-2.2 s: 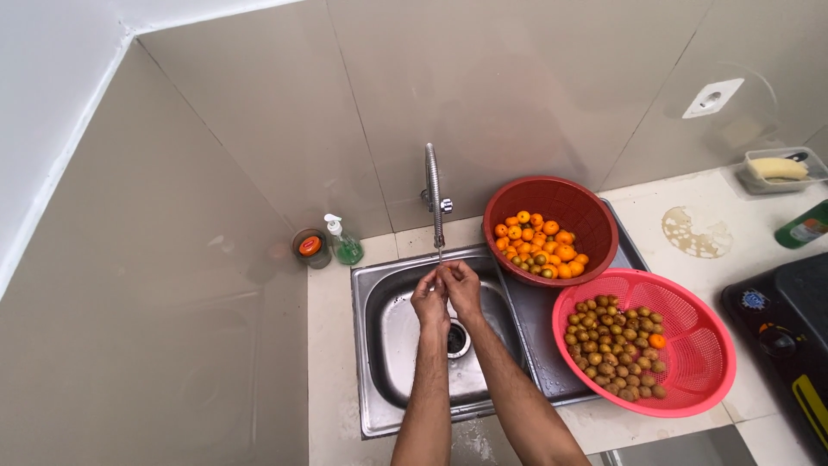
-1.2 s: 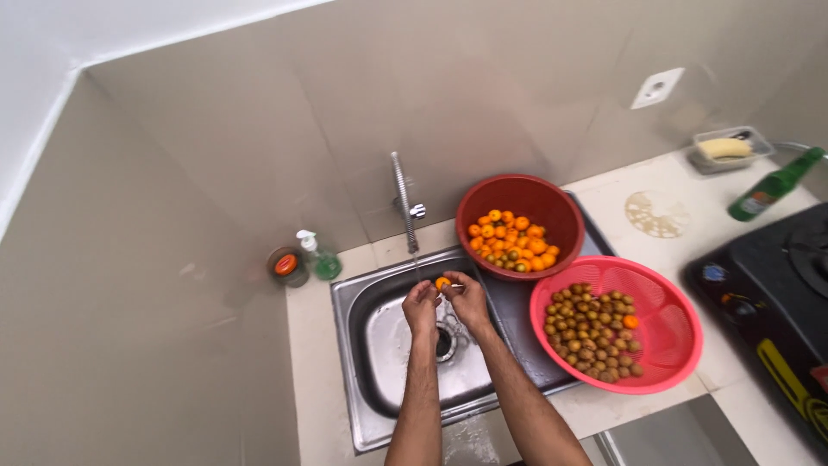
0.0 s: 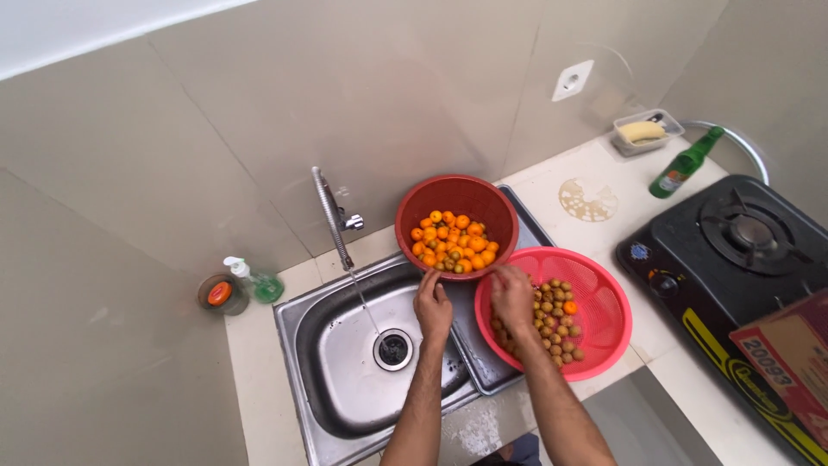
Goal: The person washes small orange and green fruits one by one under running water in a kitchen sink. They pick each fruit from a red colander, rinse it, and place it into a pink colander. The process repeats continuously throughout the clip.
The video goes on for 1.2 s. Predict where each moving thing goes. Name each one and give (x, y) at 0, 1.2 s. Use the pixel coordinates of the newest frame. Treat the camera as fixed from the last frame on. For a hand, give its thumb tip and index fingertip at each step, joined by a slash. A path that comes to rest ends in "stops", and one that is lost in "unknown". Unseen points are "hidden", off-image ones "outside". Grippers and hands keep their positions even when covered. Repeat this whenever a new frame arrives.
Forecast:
left hand: (438, 285)/(439, 270) (488, 315)/(494, 303)
right hand: (495, 275)/(491, 267) (495, 336)/(489, 324)

